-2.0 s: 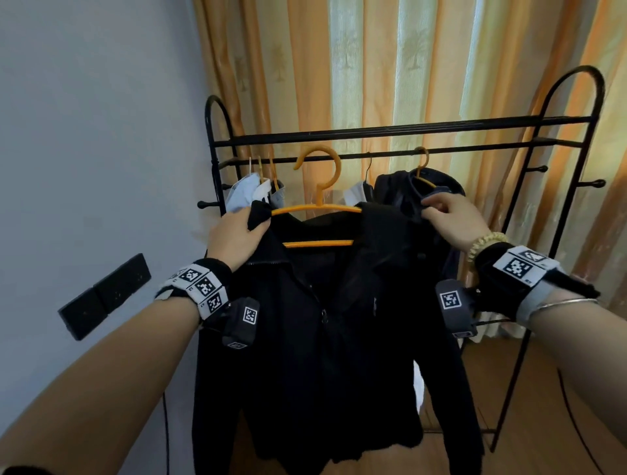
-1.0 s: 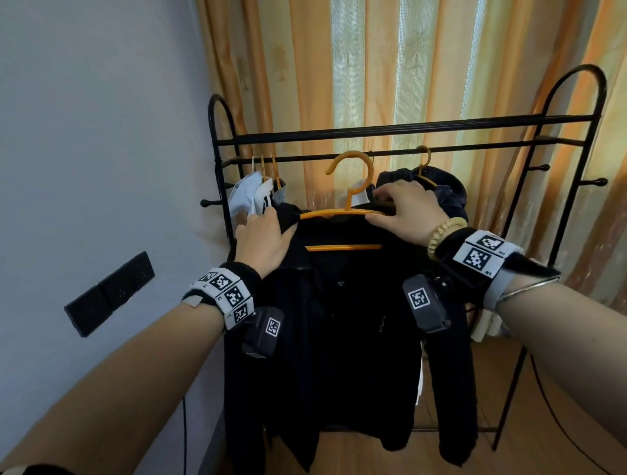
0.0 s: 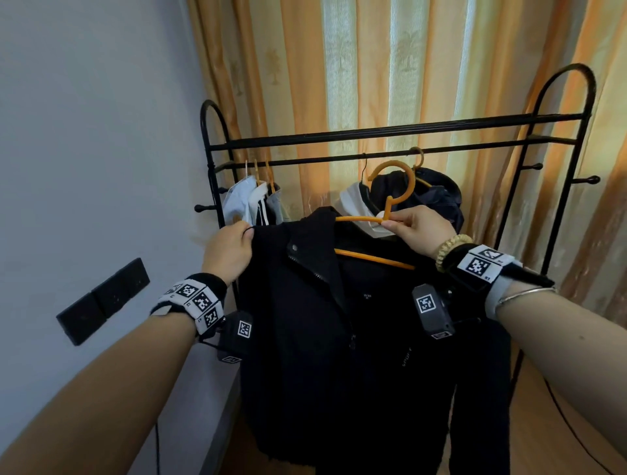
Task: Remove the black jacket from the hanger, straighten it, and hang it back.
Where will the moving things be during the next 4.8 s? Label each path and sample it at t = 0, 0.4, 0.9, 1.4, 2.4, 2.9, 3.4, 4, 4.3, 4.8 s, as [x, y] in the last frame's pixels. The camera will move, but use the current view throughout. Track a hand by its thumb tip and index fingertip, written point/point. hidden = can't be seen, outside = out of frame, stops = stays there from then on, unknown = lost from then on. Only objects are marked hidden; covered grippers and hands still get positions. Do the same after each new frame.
black jacket on orange hanger: [358, 343] [363, 337] [361, 320] [349, 331] [348, 356] [347, 385] [418, 414] [394, 338] [347, 278] [310, 238]
left hand: [250, 229]/[247, 242] [296, 233]/[279, 232] [311, 221]/[305, 228] [301, 232]/[303, 236] [281, 251]/[286, 250] [290, 309]/[276, 303] [318, 327]/[322, 331] [316, 284]/[319, 286] [295, 239]/[296, 232] [282, 214]/[281, 212]
right hand: [383, 219]/[380, 223] [367, 228]/[363, 233] [385, 210]/[385, 200] [395, 244]/[396, 239] [398, 267]/[396, 267] [384, 320]/[387, 316] [417, 326]/[424, 326] [405, 265]/[413, 269] [365, 223]/[369, 222] [322, 194]/[329, 186]

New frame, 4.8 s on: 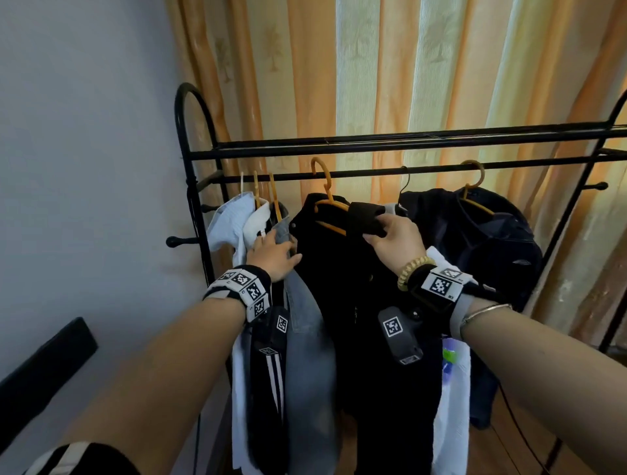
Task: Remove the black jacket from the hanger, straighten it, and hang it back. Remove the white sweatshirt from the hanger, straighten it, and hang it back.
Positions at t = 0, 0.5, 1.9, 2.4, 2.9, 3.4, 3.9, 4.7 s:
black jacket on orange hanger: [372, 328] [234, 267] [440, 251] [437, 259] hidden hidden hidden hidden
white printed sweatshirt on black hanger: [451, 362] [451, 362] [429, 316] [430, 304] [444, 378] outside outside outside
left hand: [298, 255]/[294, 248] [279, 266]/[281, 260] [330, 252]/[337, 228] [327, 255]/[335, 230] [345, 283]/[352, 283] [366, 378]/[372, 379] outside/[374, 437] outside
right hand: [364, 232]/[371, 218] [337, 232]/[344, 224] [415, 270]/[424, 260] [414, 251]/[416, 236] [436, 307]/[434, 289] [501, 405]/[492, 374] outside outside/[519, 473]

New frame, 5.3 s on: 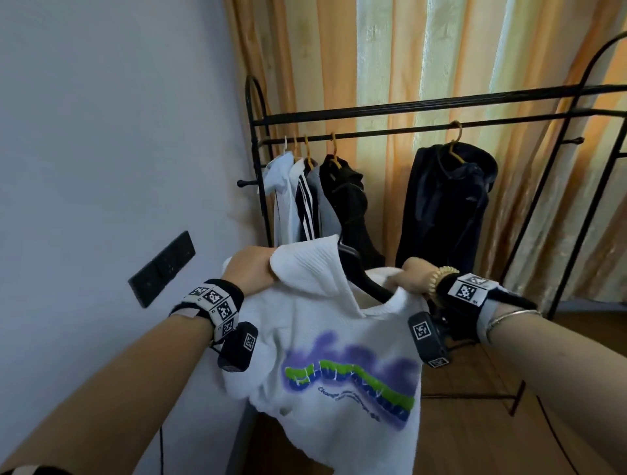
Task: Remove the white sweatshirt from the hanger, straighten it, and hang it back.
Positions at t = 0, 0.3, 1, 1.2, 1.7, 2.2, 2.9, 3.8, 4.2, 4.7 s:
white printed sweatshirt on black hanger: [338, 362] [358, 354] [340, 319] [345, 321] [381, 344] [386, 323] [370, 320] [357, 330] [348, 326] [358, 315]
left hand: [280, 268]/[282, 264] [286, 267]/[282, 269] [299, 234]/[293, 238] [297, 229]/[293, 232] [309, 239]/[279, 223] [272, 232]/[269, 250] [277, 229]/[272, 216] [293, 230]/[294, 215] [255, 246]/[255, 244] [299, 218]/[290, 216]
right hand: [386, 279]/[400, 286] [399, 231]/[406, 242] [434, 236]/[443, 213] [418, 257]/[426, 248] [414, 222]/[432, 231] [462, 223]/[482, 234] [440, 211]/[453, 224] [470, 289]/[474, 292] [450, 234]/[450, 238] [454, 226]/[454, 221]

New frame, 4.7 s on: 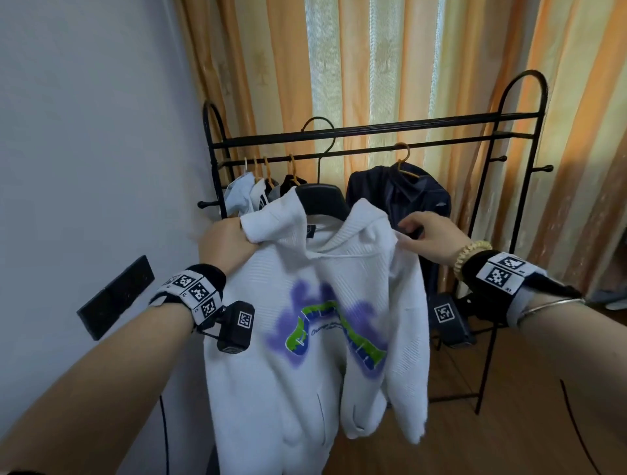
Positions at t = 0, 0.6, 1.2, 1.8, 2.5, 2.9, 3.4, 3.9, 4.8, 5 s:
white printed sweatshirt on black hanger: [318, 323] [322, 342] [349, 343] [355, 320] [358, 322] [375, 330] [357, 345] [413, 379] [427, 302] [394, 279]
left hand: [258, 234]/[249, 233] [256, 245]/[245, 246] [299, 231]/[278, 228] [252, 235]/[242, 241] [256, 238]/[253, 218] [316, 223]/[294, 216] [312, 242]/[289, 240] [329, 302]/[323, 294] [348, 249]/[346, 250] [333, 233]/[331, 231]
right hand: [398, 234]/[398, 230] [429, 258]/[422, 258] [387, 248]/[405, 248] [394, 211]/[409, 222] [396, 216]/[412, 227] [403, 228]/[418, 226] [405, 273]/[421, 272] [421, 297]/[435, 296] [423, 236]/[434, 235] [396, 221]/[405, 220]

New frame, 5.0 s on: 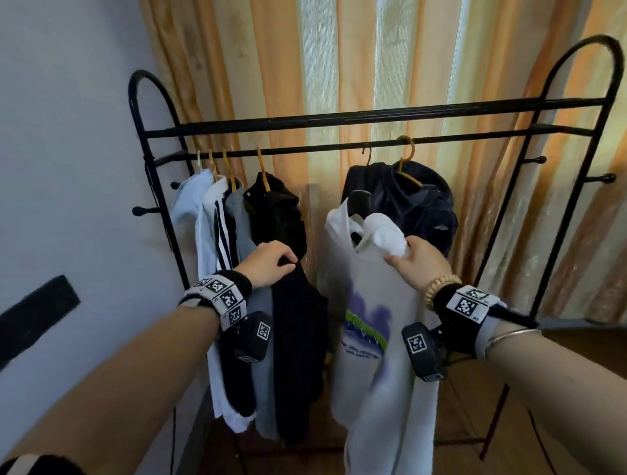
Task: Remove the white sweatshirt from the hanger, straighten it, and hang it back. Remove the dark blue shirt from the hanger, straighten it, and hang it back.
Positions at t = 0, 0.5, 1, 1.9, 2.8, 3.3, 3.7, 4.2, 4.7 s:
black jacket on orange hanger: [292, 304] [293, 283] [282, 278] [277, 263] stops
white printed sweatshirt on black hanger: [377, 333] [321, 246] [305, 245] [327, 246] [336, 255] [317, 276] stops
dark blue shirt on orange hanger: [411, 208] [411, 208] [411, 208] [387, 236] [397, 227] [406, 308] [439, 384] outside outside
left hand: [294, 264]/[295, 260] [289, 219]/[282, 204] [268, 231]/[273, 218] [316, 222]/[319, 215] [316, 235]/[323, 234] [356, 258]/[347, 253] [382, 316]/[370, 301] [367, 394]/[359, 340] [340, 381]/[336, 380]
right hand: [384, 255]/[398, 252] [334, 220]/[348, 219] [313, 230]/[323, 225] [380, 199]/[398, 175] [410, 199]/[399, 193] [430, 258]/[420, 251] [466, 312]/[455, 310] [530, 440]/[523, 441] [601, 437]/[558, 391]

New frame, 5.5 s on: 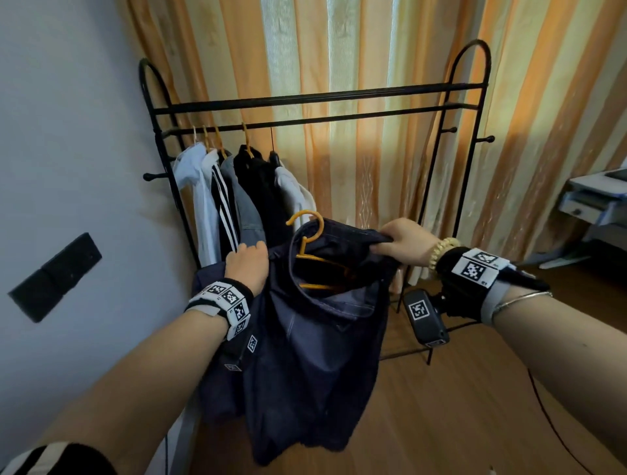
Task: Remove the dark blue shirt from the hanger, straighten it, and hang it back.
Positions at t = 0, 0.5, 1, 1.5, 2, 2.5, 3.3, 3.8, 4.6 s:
dark blue shirt on orange hanger: [309, 338] [318, 328] [355, 338] [344, 324] [313, 299] [346, 318] [355, 307] [349, 342] [329, 326]
left hand: [254, 264]/[260, 258] [277, 238]/[269, 239] [301, 242]/[293, 232] [237, 243]/[237, 253] [240, 184]/[239, 182] [284, 267]/[265, 266] [245, 206]/[244, 215] [284, 267]/[277, 256] [264, 251]/[263, 250]
right hand: [369, 246]/[382, 256] [389, 250]/[383, 236] [380, 237]/[378, 241] [412, 229]/[402, 227] [401, 253]/[392, 256] [388, 224]/[376, 229] [397, 251]/[390, 255] [391, 245]/[385, 246] [412, 237]/[406, 241]

